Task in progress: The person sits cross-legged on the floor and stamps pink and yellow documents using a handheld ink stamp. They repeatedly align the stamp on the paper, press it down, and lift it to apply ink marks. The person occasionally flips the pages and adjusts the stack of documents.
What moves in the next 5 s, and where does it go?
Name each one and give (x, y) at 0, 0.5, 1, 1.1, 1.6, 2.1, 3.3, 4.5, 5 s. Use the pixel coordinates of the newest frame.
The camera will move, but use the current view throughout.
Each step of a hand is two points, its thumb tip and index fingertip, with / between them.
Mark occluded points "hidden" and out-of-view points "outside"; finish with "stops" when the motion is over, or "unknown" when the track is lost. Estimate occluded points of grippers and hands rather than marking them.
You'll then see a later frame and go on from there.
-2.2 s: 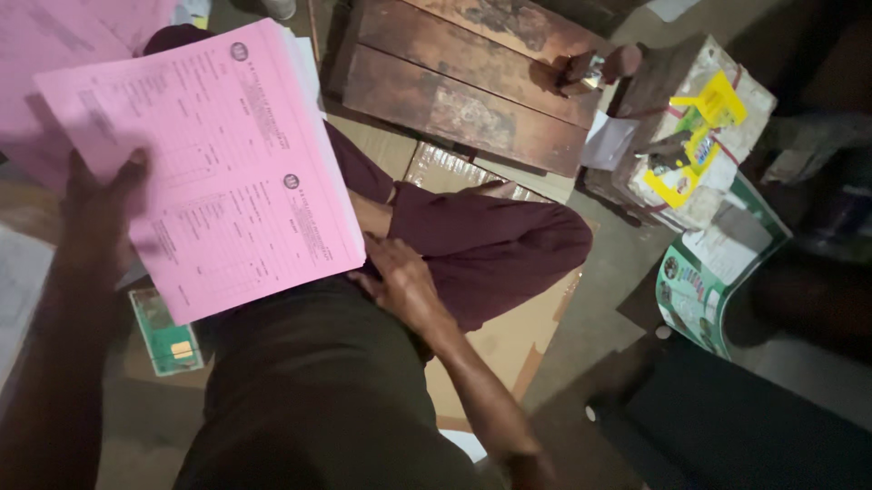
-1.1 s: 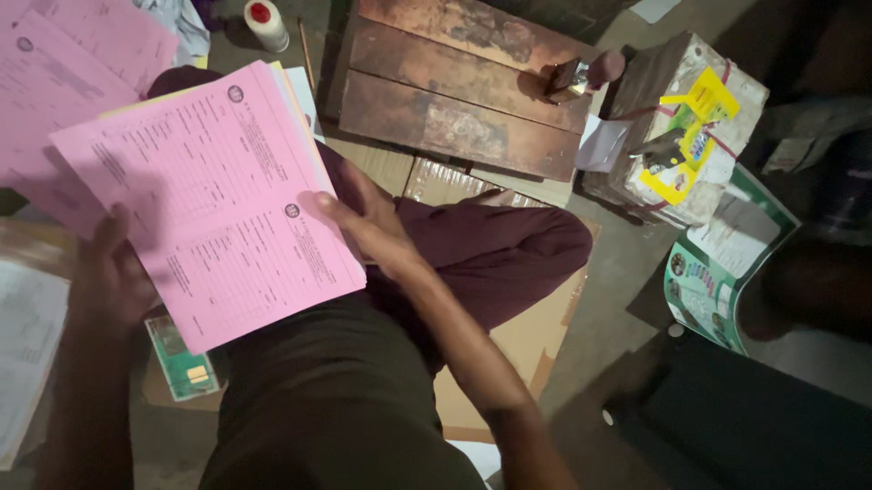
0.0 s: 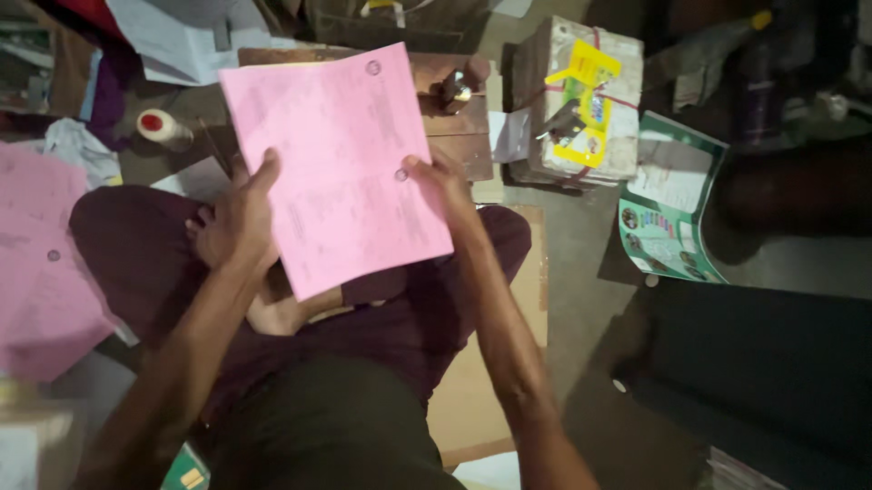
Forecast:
stack of pink, white and yellow forms: (338, 170) (385, 142) (377, 144) (376, 146) (370, 145) (371, 146) (371, 151) (375, 162) (377, 163)
left hand: (272, 160)/(269, 141) (331, 125)/(300, 121) (343, 221)/(298, 211) (342, 223)/(299, 210) (345, 222)/(301, 207) (347, 226)/(307, 207) (353, 234)/(300, 207) (355, 241)/(315, 202) (359, 248)/(319, 206)
right hand: (409, 161)/(402, 142) (443, 141)/(435, 127) (446, 157)/(457, 132) (442, 175)/(458, 140) (444, 207)/(467, 144) (438, 182)/(429, 142) (440, 179)/(430, 150) (392, 77)/(397, 68) (398, 81)/(400, 77)

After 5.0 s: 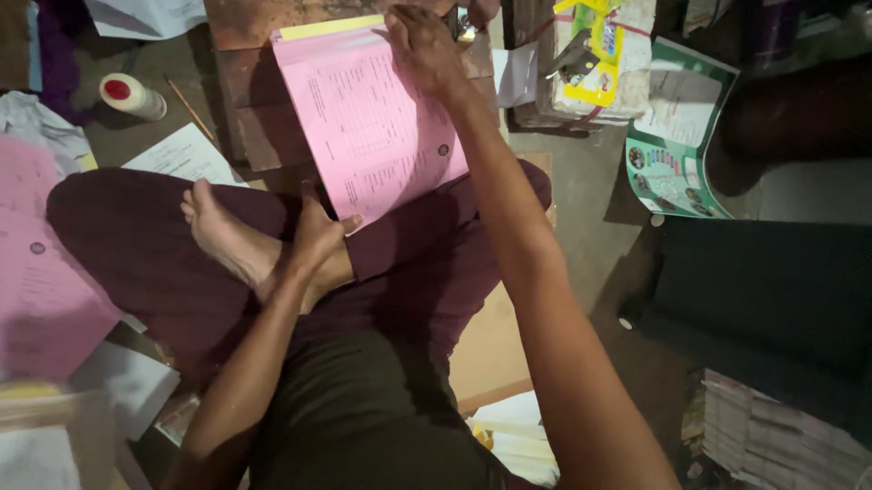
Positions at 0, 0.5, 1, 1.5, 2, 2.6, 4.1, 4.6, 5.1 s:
stack of pink, white and yellow forms: (373, 120) (375, 120) (377, 123) (374, 126) (373, 138) (373, 141) (383, 150) (371, 147) (376, 149)
metal hand stamp with brown knob: (467, 23) (467, 23) (467, 23) (467, 23) (461, 42) (447, 105) (436, 111) (404, 73) (417, 80)
left hand: (362, 215)/(314, 172) (363, 222)/(315, 175) (358, 222)/(310, 176) (350, 224)/(298, 174) (341, 146)/(334, 110) (389, 242)/(392, 235) (346, 165)/(349, 145) (397, 235)/(396, 230) (301, 112)/(286, 78)
right hand: (391, 21)/(391, 15) (395, 28)/(396, 21) (392, 29)/(389, 24) (400, 20)/outside (477, 26)/(475, 6) (465, 90)/(462, 57) (443, 71)/(443, 50) (410, 25)/(425, 39) (428, 37)/(430, 25)

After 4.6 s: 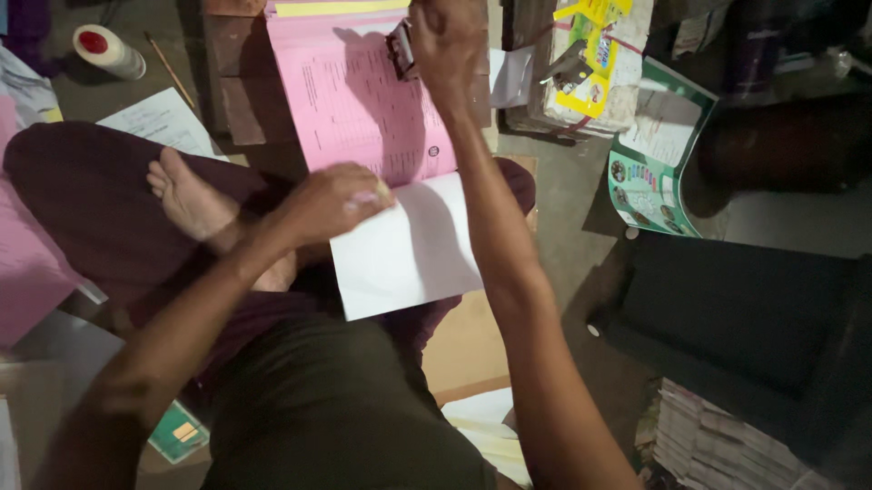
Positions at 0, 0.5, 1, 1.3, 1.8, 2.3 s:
metal hand stamp with brown knob: (409, 48) (421, 57) (439, 98) (437, 96) (449, 42) (410, 62)
left hand: (387, 212)/(386, 207) (300, 75)/(288, 37) (379, 38)/(367, 6) (367, 24)/(348, 37) (362, 141)/(354, 142) (380, 171)/(383, 151)
right hand: outside/(433, 16) (436, 14)/(440, 2) (441, 63)/(440, 51) (436, 64)/(435, 47) outside/(512, 2) (416, 15)/(425, 17)

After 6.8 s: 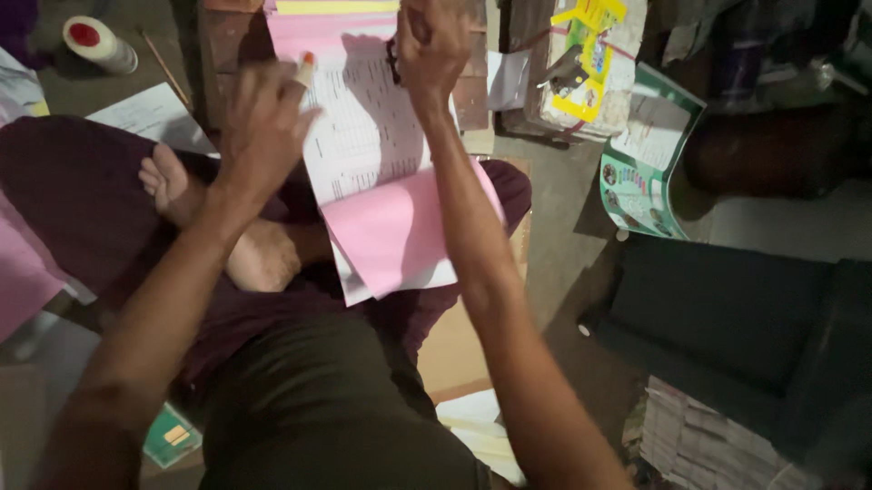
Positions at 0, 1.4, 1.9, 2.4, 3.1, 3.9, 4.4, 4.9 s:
metal hand stamp with brown knob: (402, 57) (405, 59) (403, 60) (398, 71) (418, 41) (408, 47) (442, 92) (435, 91)
left hand: (324, 124)/(309, 106) (339, 140)/(331, 118) (345, 145)/(334, 120) (320, 136)/(311, 108) (353, 170)/(355, 165) (311, 102)/(286, 53) (266, 98)/(243, 65) (330, 137)/(334, 124)
right hand: (412, 8)/(418, 10) (414, 11)/(423, 17) (412, 14)/(422, 11) (401, 21)/(407, 24) outside/(435, 2) outside/(441, 15) (457, 43)/(457, 39) (459, 48)/(461, 43)

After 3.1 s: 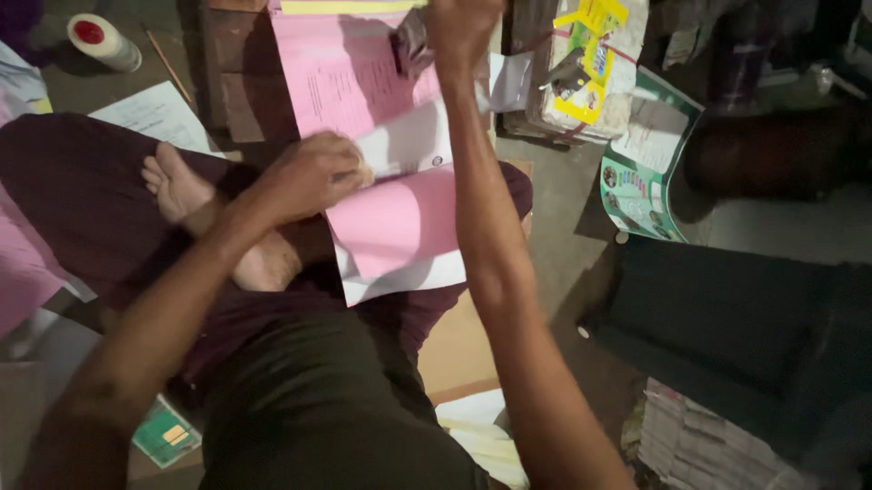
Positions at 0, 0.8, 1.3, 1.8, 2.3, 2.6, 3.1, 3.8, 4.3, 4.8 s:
stack of pink, white and yellow forms: (365, 116) (364, 123) (371, 124) (373, 129) (374, 130) (382, 132) (373, 124) (374, 126) (373, 127) (370, 116)
metal hand stamp with brown knob: (414, 44) (404, 50) (439, 94) (432, 93) (434, 97) (439, 99) (530, 106) (530, 126) (466, 65) (403, 60)
loose white form with pink copy: hidden hidden hidden hidden hidden hidden hidden (373, 124) (372, 125) (401, 217)
left hand: (351, 173)/(352, 168) (308, 105)/(282, 57) (263, 102)/(240, 70) (327, 140)/(331, 127) (323, 128)/(321, 107) (305, 111)/(300, 90) (364, 233)/(373, 230) (301, 82)/(292, 70) (346, 155)/(343, 149) (373, 207)/(359, 199)
right hand: outside/(430, 5) outside/(436, 18) (453, 46)/(453, 42) (454, 51)/(456, 45) (454, 53)/(457, 48) (462, 49)/(465, 44) (592, 80)/(588, 77) (594, 102)/(589, 101) (504, 24)/(510, 42) (407, 75)/(436, 25)

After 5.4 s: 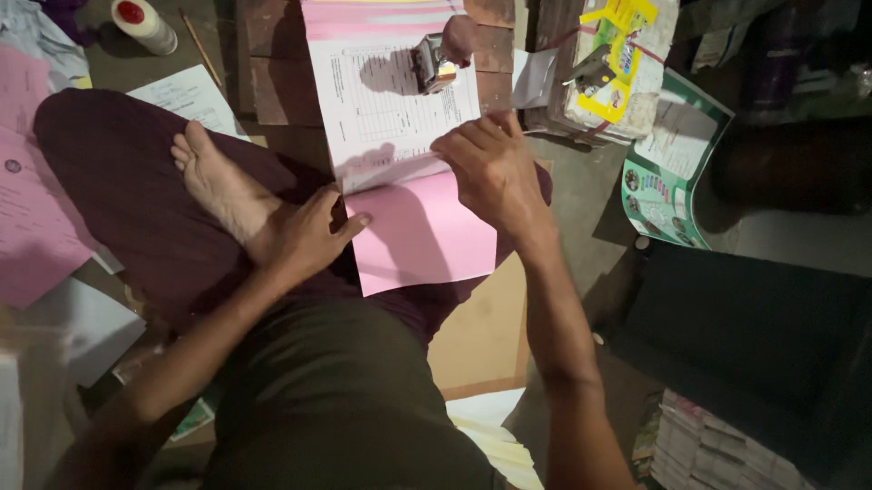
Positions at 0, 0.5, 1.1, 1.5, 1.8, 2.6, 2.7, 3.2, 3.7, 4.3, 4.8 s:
metal hand stamp with brown knob: (440, 59) (440, 59) (440, 59) (426, 72) (425, 85) (176, 256) (104, 270) (110, 271) (293, 201) (443, 130) (440, 136)
thin wooden stick: (202, 49) (202, 49) (202, 49) (202, 49) (202, 49) (202, 49) (202, 49) (313, 77) (474, 117) (530, 172) (538, 166)
loose white form with pink copy: (406, 173) (403, 160) (415, 177) (95, 188) (26, 245) outside stops
left hand: (371, 217)/(344, 183) (365, 213)/(348, 179) (343, 213)/(306, 149) (65, 219)/(48, 203) outside (88, 285)/(132, 198) (51, 288)/(96, 201) (44, 292)/(92, 211) (248, 195)/(286, 130) (432, 118)/(407, 83) (430, 123)/(406, 85)
right hand: (447, 155)/(443, 150) (468, 131)/(462, 136) (475, 80)/(471, 70) (435, 63)/(451, 10) (423, 51)/(446, 40) (199, 193)/(195, 206) (183, 138)/(187, 139) (180, 41)/outside (462, 140)/(458, 108) (510, 156)/(516, 136) (536, 151)/(529, 128)

